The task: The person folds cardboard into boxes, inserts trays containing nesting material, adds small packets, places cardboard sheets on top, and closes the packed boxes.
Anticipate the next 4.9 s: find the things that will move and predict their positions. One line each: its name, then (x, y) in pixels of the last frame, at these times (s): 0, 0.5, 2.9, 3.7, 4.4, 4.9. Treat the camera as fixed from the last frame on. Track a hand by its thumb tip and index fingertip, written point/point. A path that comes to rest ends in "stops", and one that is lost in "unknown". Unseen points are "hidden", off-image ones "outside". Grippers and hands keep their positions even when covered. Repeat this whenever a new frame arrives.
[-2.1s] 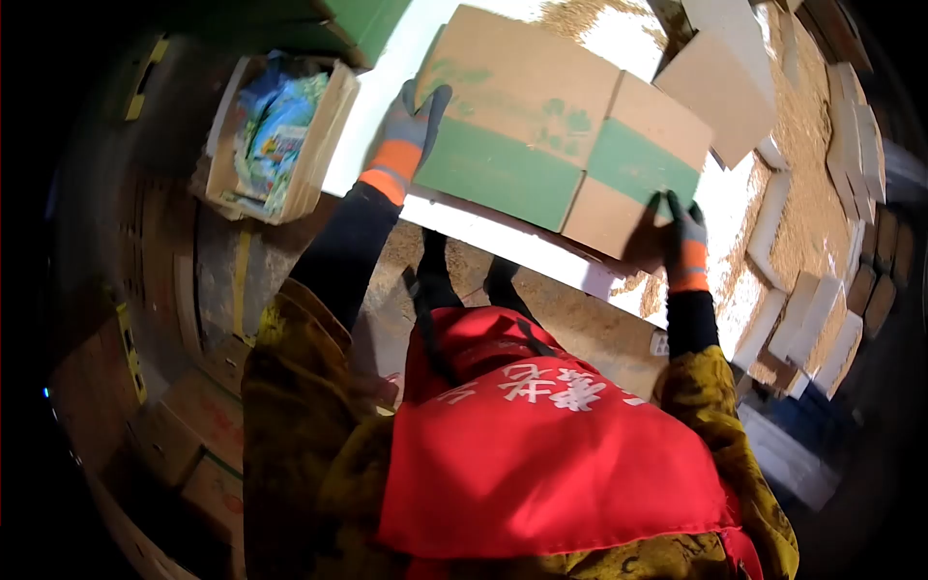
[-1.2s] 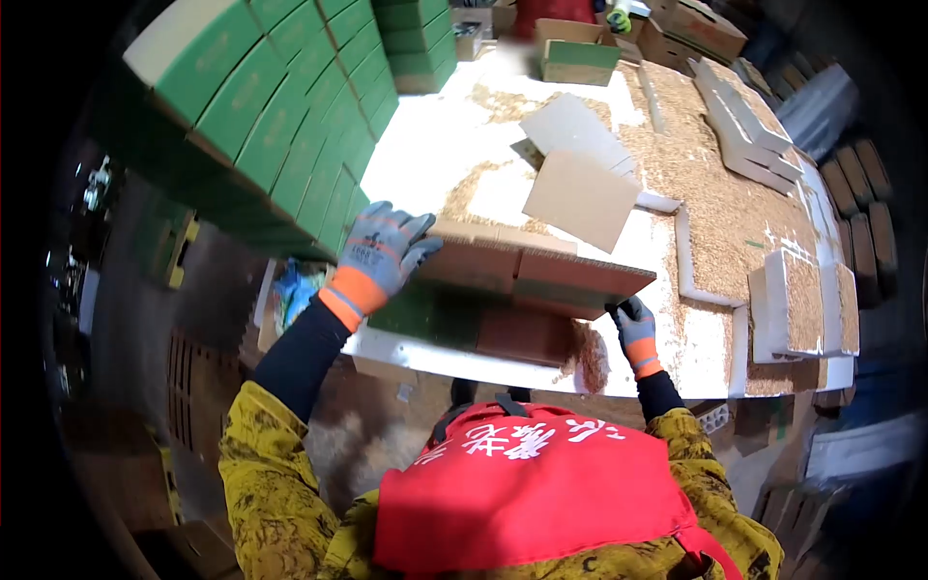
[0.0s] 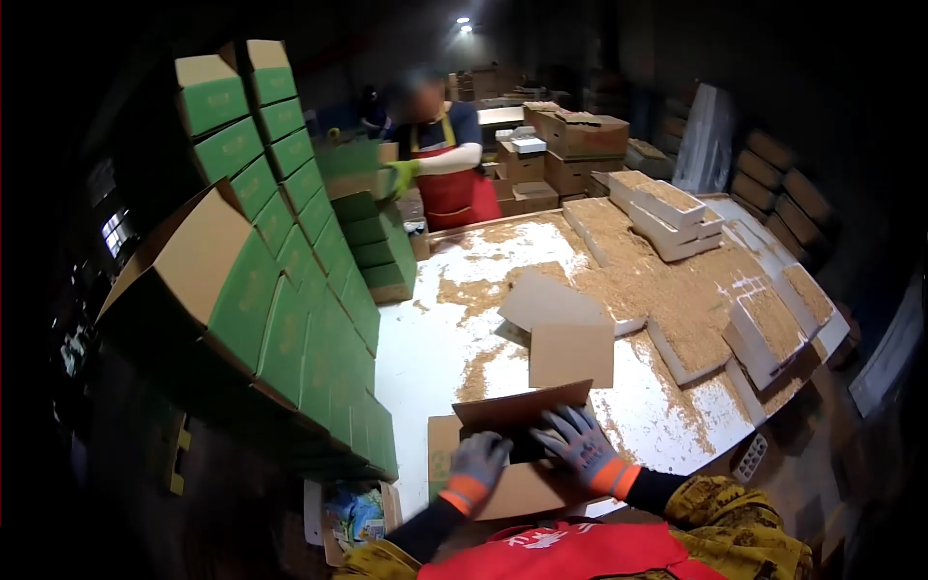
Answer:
green and brown cardboard box: (525, 449) (547, 484) (558, 452) (558, 452) (577, 480) (562, 454)
white foam tray of husks: (768, 326) (768, 326) (546, 457) (550, 441) (550, 441) hidden
plain cardboard sheet: (571, 355) (571, 355) (571, 355) (571, 355) (540, 406) (558, 448)
left hand: (507, 443)/(498, 436) (490, 453)/(476, 446) (367, 511)/(360, 503) (364, 541)/(361, 544) (503, 467)/(492, 451) (506, 468)/(492, 453)
right hand: (550, 451)/(548, 414) (616, 429)/(619, 400) (599, 439)/(606, 425) (592, 353)/(590, 316) (605, 404)/(580, 400) (621, 381)/(610, 367)

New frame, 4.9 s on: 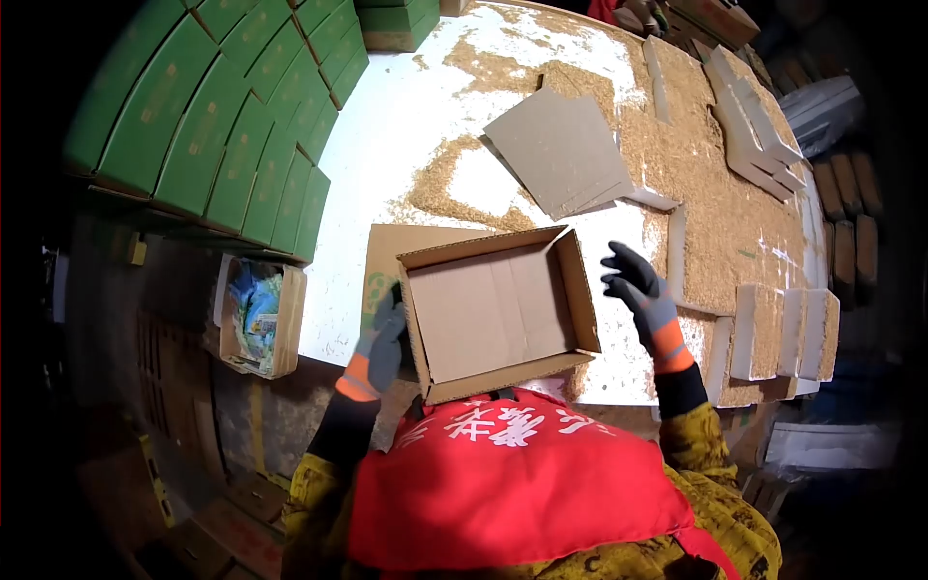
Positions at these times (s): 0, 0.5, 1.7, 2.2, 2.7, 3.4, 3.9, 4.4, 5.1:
green and brown cardboard box: (497, 313) (499, 295) hidden (161, 63) (161, 63) hidden hidden hidden hidden
green and brown cardboard box: (386, 264) (386, 264) (386, 264) (467, 300) (483, 272) (487, 310) (474, 300) (464, 327) (457, 302)
plain cardboard sheet: (490, 316) (510, 300) hidden hidden hidden hidden hidden hidden hidden
left hand: (410, 317)/(404, 283) (454, 317)/(424, 285) unknown
right hand: (616, 278)/(612, 248) (570, 285)/(558, 260) unknown

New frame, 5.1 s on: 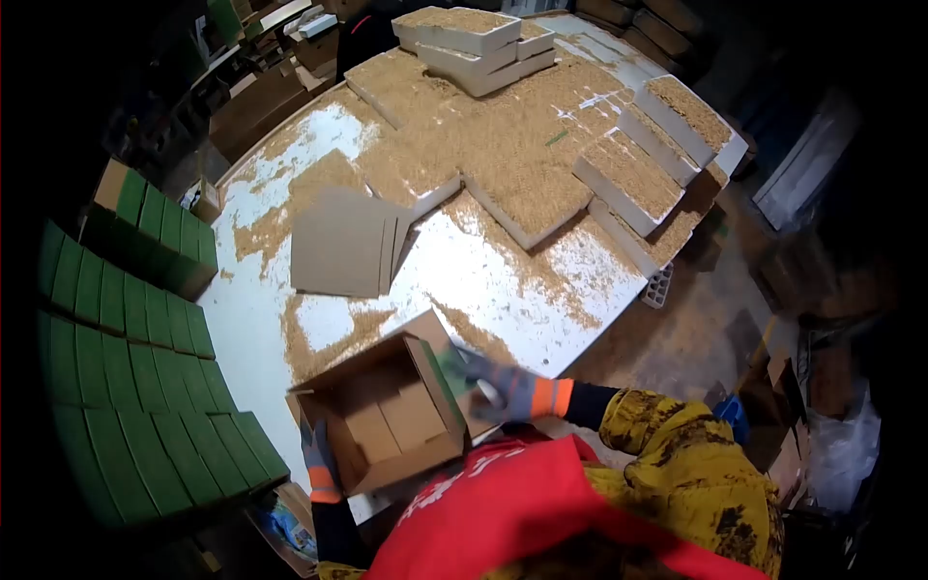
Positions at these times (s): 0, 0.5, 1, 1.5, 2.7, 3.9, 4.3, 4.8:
green and brown cardboard box: (384, 413) (394, 406) (387, 395) (353, 430) (405, 389) stops
white foam tray of husks: (525, 200) (523, 193) (503, 233) (370, 411) (393, 407) stops
plain cardboard sheet: (338, 244) (338, 244) (338, 244) (338, 244) (333, 272) (291, 344) outside (481, 564)
small printed packet: hidden hidden hidden hidden hidden hidden (393, 556) (426, 494)
left hand: (323, 432)/(314, 412) (335, 430)/(324, 422) (335, 422)/(328, 408) (321, 421)/(328, 403) (289, 545)/(284, 546) (360, 542)/(340, 526) outside (493, 573)/(494, 567)
right hand: (479, 413)/(453, 359) (552, 199)/(561, 209) (560, 274)/(560, 245) (416, 399)/(429, 329) (352, 272)/(330, 239) (346, 415)/(319, 408) (438, 546)/(437, 543) (430, 496)/(421, 495)

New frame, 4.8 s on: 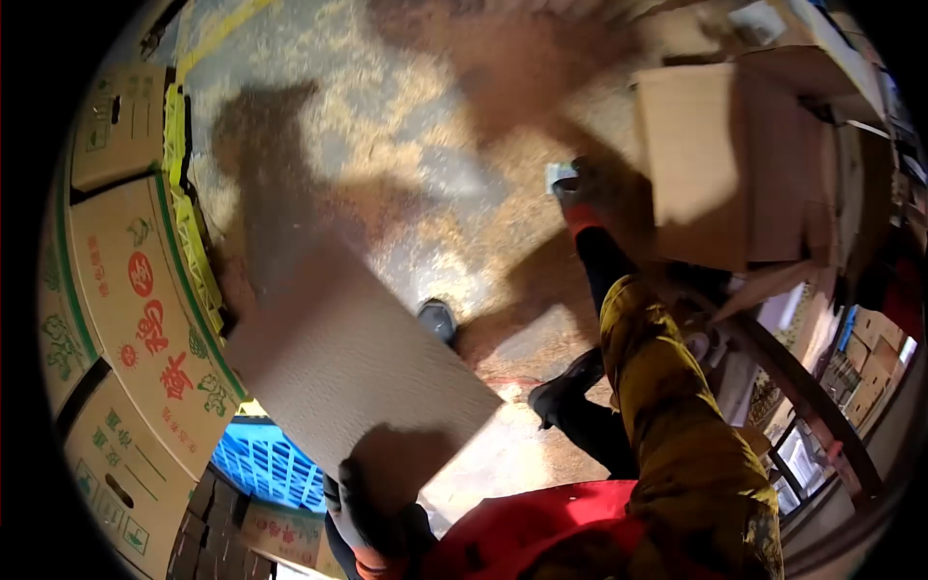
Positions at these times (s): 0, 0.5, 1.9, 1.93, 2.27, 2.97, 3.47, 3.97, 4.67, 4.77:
plain cardboard sheet: (362, 370) (469, 376) hidden hidden hidden hidden hidden hidden hidden hidden
small printed packet: (560, 177) (726, 418) hidden hidden hidden hidden hidden hidden hidden hidden
left hand: (348, 467)/(367, 449) (480, 502)/(475, 473) unknown
right hand: (558, 186)/(571, 169) (715, 434)/(731, 416) unknown

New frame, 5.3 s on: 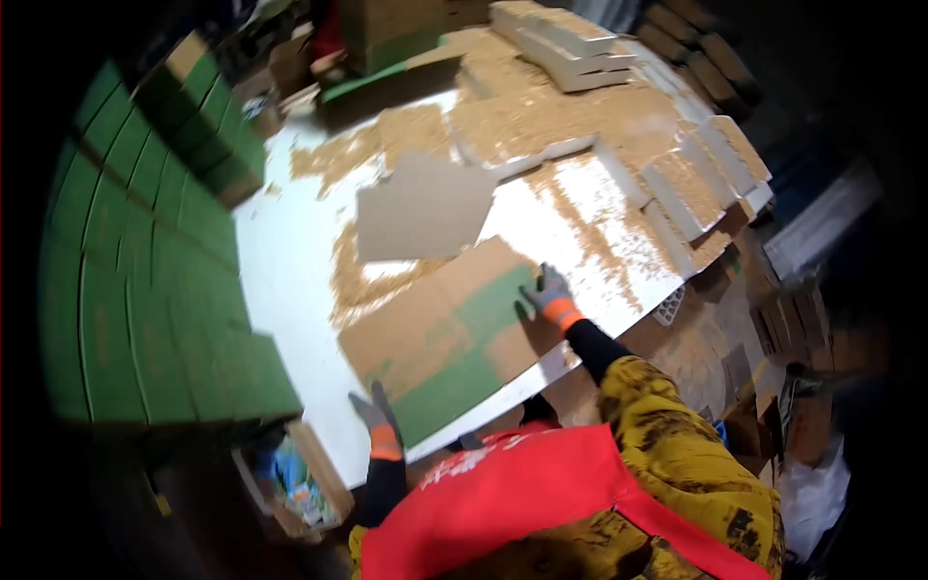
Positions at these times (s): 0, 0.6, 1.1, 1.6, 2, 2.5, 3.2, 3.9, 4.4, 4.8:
green and brown cardboard box: (442, 341) (526, 292) (521, 322) (497, 328) (491, 318) (509, 333) (472, 333) (467, 316) (475, 314) (454, 330)
white foam tray of husks: (684, 193) (684, 193) (684, 193) (684, 193) (684, 193) (684, 193) (684, 193) (674, 204) (667, 193) (578, 272)
left hand: (376, 385)/(348, 396) (440, 350)/(410, 327) (419, 361)/(413, 365) (457, 315)/(433, 329) (464, 332)/(437, 315) (435, 326)/(401, 313) (412, 343)/(408, 336) (412, 310)/(403, 304) (411, 320)/(387, 300) (433, 302)/(426, 288)
right hand: (521, 287)/(543, 266) (579, 249)/(571, 237) (574, 348)/(554, 313) (594, 364)/(582, 344) (508, 285)/(490, 231) (549, 245)/(541, 227) (687, 228)/(708, 229) (684, 237)/(695, 248) (693, 234)/(697, 231) (648, 273)/(642, 223)

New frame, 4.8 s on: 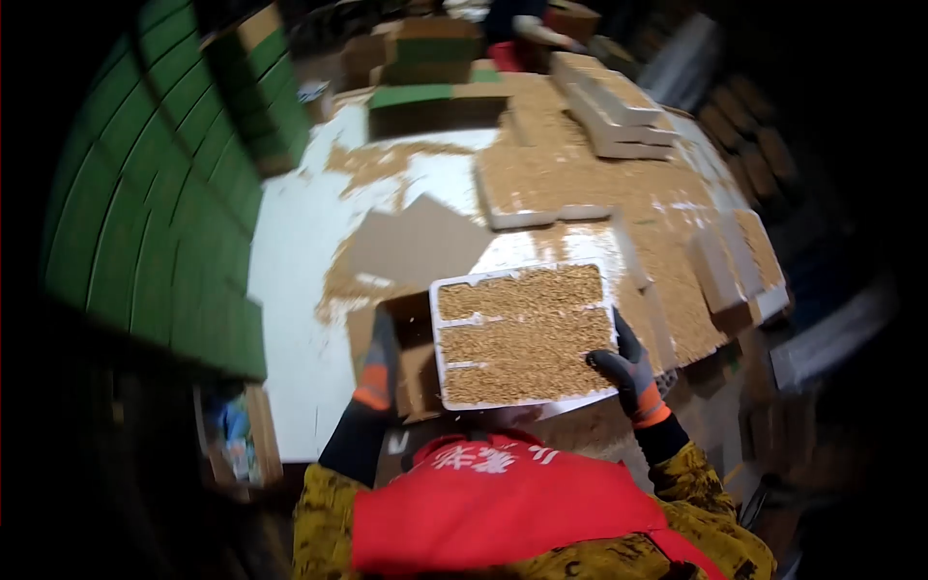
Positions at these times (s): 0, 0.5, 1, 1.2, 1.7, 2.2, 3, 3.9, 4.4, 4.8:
green and brown cardboard box: (413, 355) (456, 359) (456, 359) (456, 359) (456, 359) (456, 359) (440, 380) (454, 368) (369, 197) hidden
white foam tray of husks: (525, 336) (448, 357) (446, 364) (446, 364) (446, 364) (446, 364) hidden hidden hidden hidden
plain cardboard sheet: (392, 246) (392, 246) (392, 246) (390, 240) (409, 238) (429, 240) (439, 317) hidden hidden hidden
small printed packet: hidden hidden (229, 452) (230, 440) (244, 374) (427, 355) hidden hidden hidden hidden
left hand: (399, 325)/(400, 309) (290, 371)/(277, 356) (232, 453)/(217, 442) (227, 444)/(220, 443) (239, 393)/(240, 378) (427, 384)/(403, 341) (389, 367)/(375, 357) (427, 377)/(393, 369) (123, 341)/(117, 311) unknown
right hand: (594, 356)/(608, 305) (496, 351)/(497, 330) (416, 272)/(418, 276) (414, 250)/(408, 219) (438, 259)/(419, 220) (456, 244)/(451, 216) (499, 340)/(481, 333) (486, 360)/(503, 326) (487, 223)/(461, 201) unknown

